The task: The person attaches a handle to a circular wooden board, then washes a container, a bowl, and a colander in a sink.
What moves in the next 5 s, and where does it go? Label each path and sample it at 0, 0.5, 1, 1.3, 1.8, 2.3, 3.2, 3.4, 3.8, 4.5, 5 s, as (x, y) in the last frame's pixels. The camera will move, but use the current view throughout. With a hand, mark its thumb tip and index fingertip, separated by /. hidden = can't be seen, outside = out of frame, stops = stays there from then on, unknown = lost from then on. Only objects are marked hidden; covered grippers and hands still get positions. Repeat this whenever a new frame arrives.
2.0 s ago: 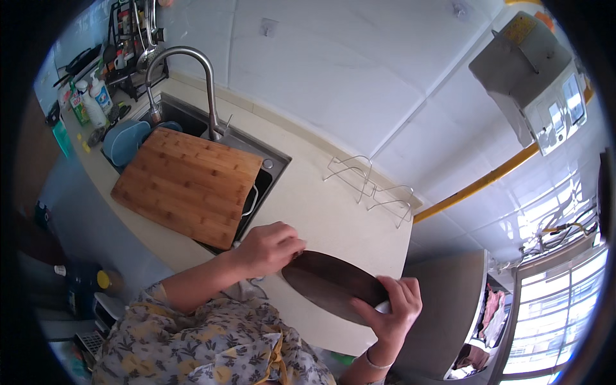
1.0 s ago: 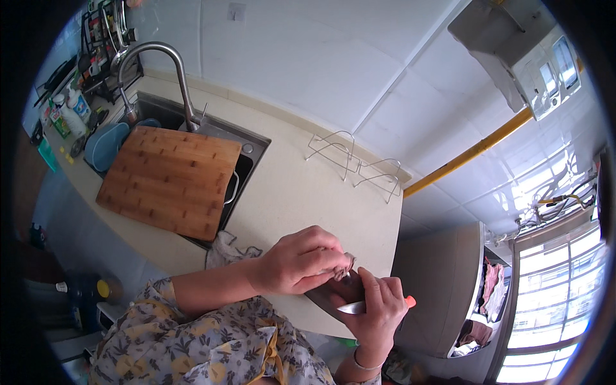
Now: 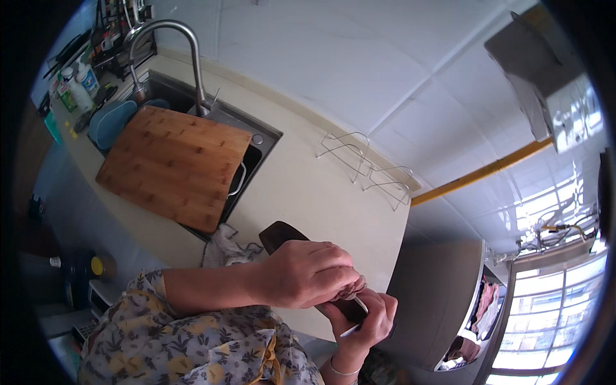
round dark wooden cutting board: (313, 270) (330, 293) (341, 290) (334, 278) (313, 267) (324, 259) (318, 259) (316, 259) (338, 271) (337, 282) (336, 284)
small knife with orange handle: (354, 328) (371, 353) (394, 352) (375, 340) hidden hidden (370, 260) (370, 263) (382, 276) (384, 330) (382, 331)
small crumpled patterned rag: (350, 287) (318, 252) (301, 247) (291, 227) (248, 241) (256, 258) (259, 259) (260, 265) (291, 283) (294, 308) (291, 313)
left hand: (344, 286)/(356, 276) (313, 248)/(315, 239) (300, 251)/(303, 246) (297, 233)/(297, 225) (261, 268)/(277, 231) (271, 272)/(280, 243) (271, 285)/(284, 243) (271, 288)/(283, 250) (295, 291)/(311, 267) (290, 312)/(317, 291) (289, 316)/(316, 295)
right hand: (320, 301)/(358, 302) (351, 329)/(380, 324) (389, 340)/(394, 335) (374, 335)/(377, 324) (361, 290)/(365, 287) (360, 270)/(375, 265) (371, 263)/(366, 248) (369, 265)/(365, 249) (380, 272)/(383, 274) (370, 311)/(374, 310) (370, 312)/(373, 311)

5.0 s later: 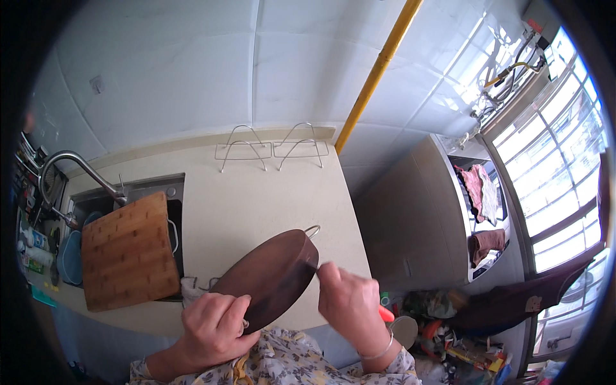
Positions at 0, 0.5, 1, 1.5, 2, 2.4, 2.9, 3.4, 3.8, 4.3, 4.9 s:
small knife with orange handle: (354, 294) (354, 288) (344, 307) (354, 297) (352, 287) (354, 294) (352, 285) (352, 281) (352, 278) (340, 299) (336, 313)
small crumpled patterned rag: (244, 324) (245, 321) (243, 323) (247, 326) (250, 321) (248, 324) (252, 319) (242, 325) (238, 324) (240, 319) (256, 317)
right hand: (329, 282)/(328, 280) (331, 273)/(334, 276) (321, 298)/(320, 296) (327, 287)/(328, 287) (328, 279)/(328, 280) (329, 284)/(329, 283) (324, 284)/(323, 281) (329, 269)/(329, 267) (328, 266)/(329, 266) (316, 294)/(313, 289) (314, 306)/(311, 309)

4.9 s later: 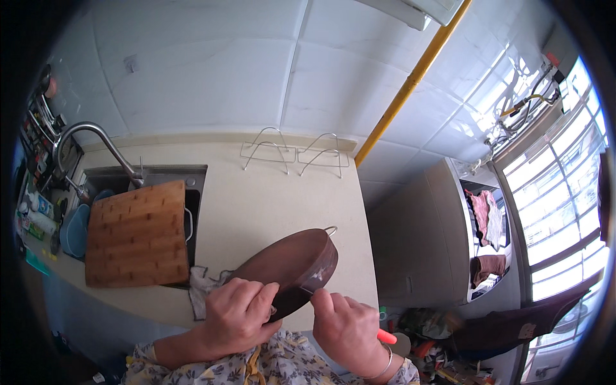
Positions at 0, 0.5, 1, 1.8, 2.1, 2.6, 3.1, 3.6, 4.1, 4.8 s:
round dark wooden cutting board: (287, 269) (281, 273) (277, 268) (229, 253) (238, 251) (248, 256) (243, 239) (236, 254) (250, 251) (268, 243)
small knife with orange handle: (348, 314) (361, 303) (345, 293) (290, 258) (303, 262) (308, 265) (306, 250) (305, 249) (305, 247) (327, 241)
small crumpled patterned rag: (271, 311) (273, 312) (248, 304) hidden hidden hidden (176, 247) (189, 246) (203, 244) (222, 279)
left hand: (270, 314)/(275, 289) (270, 316)/(274, 290) (253, 307)/(253, 283) (275, 247)/(277, 235) (275, 249)/(275, 246) (240, 246)/(241, 234) (173, 237)/(175, 230) (297, 259)/(294, 254) (225, 257)/(217, 225) (235, 280)/(226, 254)
right hand: (327, 305)/(325, 307) (342, 289)/(340, 290) (319, 287)/(321, 286) (265, 265)/(295, 213) (275, 269)/(307, 222) (275, 270)/(302, 238) (282, 261)/(305, 225) (265, 263)/(280, 233) (277, 262)/(296, 229) (319, 238)/(322, 230)

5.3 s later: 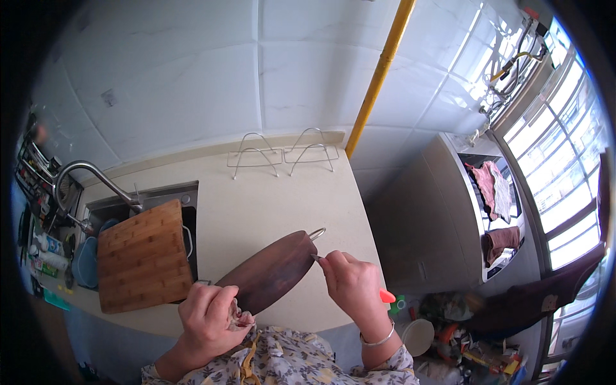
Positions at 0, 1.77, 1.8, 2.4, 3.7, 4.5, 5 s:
small knife with orange handle: (354, 278) (352, 305) (353, 302) (357, 289) (351, 287) (349, 289) (335, 288)
small crumpled patterned rag: (239, 317) (253, 325) (254, 322) (256, 319) (260, 318) (246, 318) (235, 314)
left hand: (240, 312)/(235, 292) (249, 322)/(248, 301) (250, 321)/(248, 300) (258, 316)/(250, 297) (256, 319)/(251, 299) (249, 315)/(239, 297) (239, 313)/(233, 292)
right hand: (323, 261)/(336, 269) (321, 283)/(332, 287) (320, 285)/(331, 289) (323, 276)/(333, 282) (315, 276)/(326, 283) (314, 274)/(325, 279) (301, 276)/(313, 282)

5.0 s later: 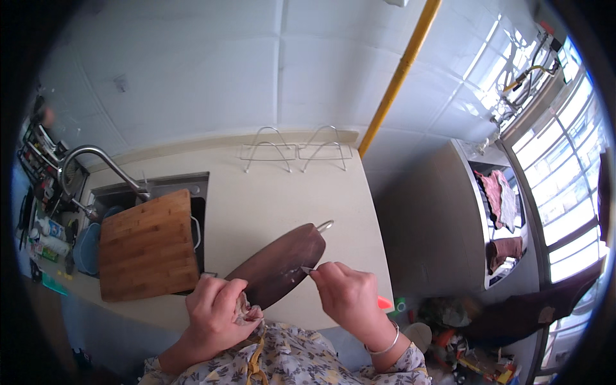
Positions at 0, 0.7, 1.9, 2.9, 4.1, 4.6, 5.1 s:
round dark wooden cutting board: (278, 265) (226, 248) (229, 254) (233, 248) (264, 240) (287, 236) (289, 239)
small knife with orange handle: (348, 288) (266, 235) (270, 227) (283, 227) (336, 250) (344, 255) (341, 257)
small crumpled patterned rag: (246, 310) (179, 251) (222, 220) hidden (203, 262) (228, 258) (229, 262)
left hand: (249, 309)/(246, 288) (201, 263)/(187, 234) (230, 221)/(229, 212) (240, 241)/(235, 237) (212, 260)/(206, 259) (247, 265)/(228, 249) (246, 268)/(229, 256)
right hand: (315, 274)/(327, 281) (271, 243)/(262, 224) (250, 249)/(261, 204) (252, 253)/(270, 213) (310, 237)/(327, 211) (332, 237)/(343, 218) (335, 237)/(343, 222)

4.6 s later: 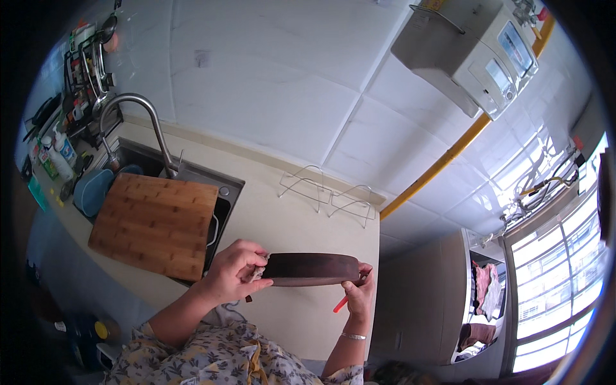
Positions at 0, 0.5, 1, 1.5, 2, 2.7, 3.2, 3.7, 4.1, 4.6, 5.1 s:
round dark wooden cutting board: (309, 269) (308, 271) (320, 275) (320, 274) (315, 274) (300, 274) (302, 274) (307, 272) (290, 269) (297, 275) (311, 285)
small knife with orange handle: (346, 299) (341, 300) (331, 304) (328, 306) (361, 305) (361, 311) (358, 312) (360, 318) (350, 309) (350, 323) (357, 332)
small crumpled patterned rag: (257, 270) (256, 274) (281, 291) (282, 289) (292, 272) (234, 277) (209, 292) (186, 277) (198, 271) (237, 267) (238, 270)
left hand: (270, 282)/(262, 263) (268, 284)/(261, 270) (286, 297)/(283, 290) (288, 298)/(282, 290) (311, 276)/(303, 263) (244, 276)/(239, 270) (198, 268)/(214, 275) (179, 268)/(187, 267) (211, 275)/(209, 266) (251, 279)/(250, 249) (261, 275)/(259, 261)
right hand: (343, 281)/(355, 268) (342, 282)/(353, 272) (343, 276)/(345, 270) (345, 277)/(347, 272) (342, 281)/(359, 254) (339, 285)/(356, 266) (347, 287)/(362, 269) (357, 287)/(371, 266) (338, 282)/(348, 260) (329, 297)/(352, 279) (355, 298)/(367, 292)

